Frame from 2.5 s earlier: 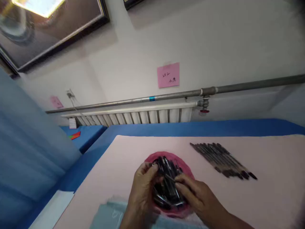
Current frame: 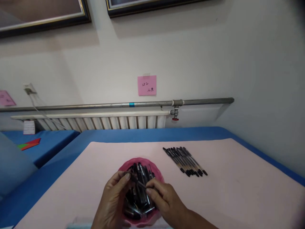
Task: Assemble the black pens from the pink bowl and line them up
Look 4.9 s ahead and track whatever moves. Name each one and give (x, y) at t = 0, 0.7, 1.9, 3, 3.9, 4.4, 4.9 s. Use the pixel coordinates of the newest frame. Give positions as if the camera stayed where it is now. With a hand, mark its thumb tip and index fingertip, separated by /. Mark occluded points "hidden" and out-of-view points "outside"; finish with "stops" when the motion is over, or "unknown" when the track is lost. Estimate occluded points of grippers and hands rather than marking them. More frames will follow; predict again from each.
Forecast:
black gel pen: (141, 184) (174, 164) (162, 172) (152, 184) (177, 163) (172, 163) (172, 163)
left hand: (132, 173)/(129, 175) (129, 170)/(129, 169) (132, 188)/(133, 187) (136, 187)/(139, 186) (131, 178)/(132, 174) (126, 191)/(131, 191) (125, 205)/(134, 203)
right hand: (147, 188)/(148, 196) (175, 162)/(174, 168) (162, 172)/(161, 172) (161, 182)/(156, 183) (185, 158)/(184, 162) (154, 190)/(150, 194) (151, 185)/(148, 190)

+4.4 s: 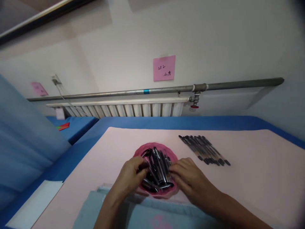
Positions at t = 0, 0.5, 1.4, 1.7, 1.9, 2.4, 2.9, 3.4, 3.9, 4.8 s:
clear-barrel black pen: hidden hidden (140, 157) (144, 159) (150, 162) (148, 161) (145, 157) (141, 154) (143, 155) (167, 160)
black ink refill: hidden hidden hidden hidden hidden hidden (158, 158) (171, 148) (173, 147) hidden
left hand: (144, 170)/(149, 170) (144, 181)/(152, 180) (142, 152)/(141, 156) (145, 155)/(144, 156) (151, 159)/(151, 160) (149, 156)/(147, 157) (148, 155)/(146, 156) (142, 152)/(138, 153) (144, 153)/(141, 154) (161, 171)/(163, 171)
right hand: (172, 172)/(168, 174) (168, 167)/(165, 171) (163, 164)/(158, 160) (161, 166)/(156, 159) (159, 173)/(155, 165) (157, 170)/(153, 170) (156, 168)/(159, 168) (169, 146)/(171, 146) (171, 146)/(173, 145) (169, 144)/(166, 148)

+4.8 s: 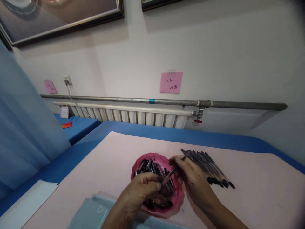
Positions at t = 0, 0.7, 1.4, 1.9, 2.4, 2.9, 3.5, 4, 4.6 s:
clear-barrel black pen: (171, 174) (159, 177) (177, 169) (177, 169) (170, 173) (167, 197) (167, 194) (166, 192) (167, 174)
left hand: (164, 185)/(164, 185) (163, 180)/(161, 180) (139, 165)/(140, 166) (148, 177)/(154, 179) (149, 170)/(150, 166) (149, 165)/(145, 165) (155, 169)/(150, 169) (158, 172)/(154, 175) (151, 165)/(151, 167)
right hand: (174, 158)/(170, 161) (159, 176)/(156, 174) (174, 162)/(176, 167) (173, 162)/(175, 167) (167, 171)/(167, 173) (159, 189)/(158, 193) (160, 185)/(160, 188) (160, 183)/(160, 184) (164, 171)/(163, 171)

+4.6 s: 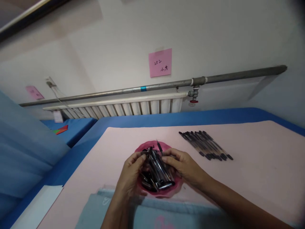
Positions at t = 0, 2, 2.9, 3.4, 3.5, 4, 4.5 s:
clear-barrel black pen: (165, 159) (172, 150) (172, 149) (172, 150) (172, 150) (170, 152) (169, 150)
left hand: (148, 154)/(148, 155) (164, 185)/(167, 179) (161, 174)/(164, 172) (167, 168)/(165, 168) (167, 168)/(165, 167) (163, 168)/(163, 167) (163, 167)/(162, 167)
right hand: (161, 157)/(161, 157) (169, 146)/(170, 149) (169, 147)/(171, 150) (170, 148)/(172, 151) (171, 148)/(172, 151) (169, 151)/(171, 152) (167, 153)/(167, 154)

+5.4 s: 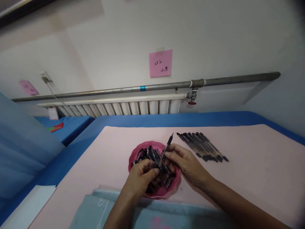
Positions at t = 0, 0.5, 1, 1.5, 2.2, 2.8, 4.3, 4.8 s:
clear-barrel black pen: (165, 151) (165, 152) (166, 152) (169, 149) (168, 151) (157, 160) (155, 163) (154, 162)
left hand: (161, 169)/(158, 170) (160, 169)/(158, 170) (161, 168)/(158, 171) (154, 181)/(157, 182) (152, 172)/(153, 171) (141, 155)/(142, 152) (145, 153)/(142, 155) (142, 152)/(140, 154)
right hand: (164, 152)/(165, 153) (164, 152)/(165, 154) (164, 153)/(163, 154) (165, 149)/(169, 153) (166, 151)/(168, 155) (161, 162)/(155, 159) (159, 169)/(157, 165) (160, 165)/(156, 165)

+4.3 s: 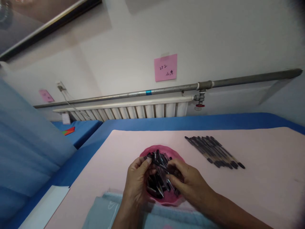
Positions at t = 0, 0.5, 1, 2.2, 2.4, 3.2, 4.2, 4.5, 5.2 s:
clear-barrel black pen: (163, 168) (163, 167) (164, 167) (175, 165) (175, 165) (162, 171) (193, 147) (198, 150) (198, 153)
black pen cap: hidden hidden hidden hidden hidden (137, 153) (184, 140) (188, 143) (187, 143)
left hand: (153, 158)/(151, 160) (151, 156)/(148, 158) (150, 156)/(147, 159) (153, 194)/(158, 196) (152, 194)/(157, 195) (138, 152)/(135, 155) (156, 160)/(157, 159) (158, 162)/(157, 161) (159, 172)/(163, 171)
right hand: (169, 174)/(166, 171) (169, 170)/(164, 170) (170, 171)/(165, 170) (171, 165)/(167, 164) (171, 165)/(167, 165) (167, 173)/(163, 175) (199, 151)/(197, 155) (206, 153)/(201, 154) (172, 169)/(169, 171)

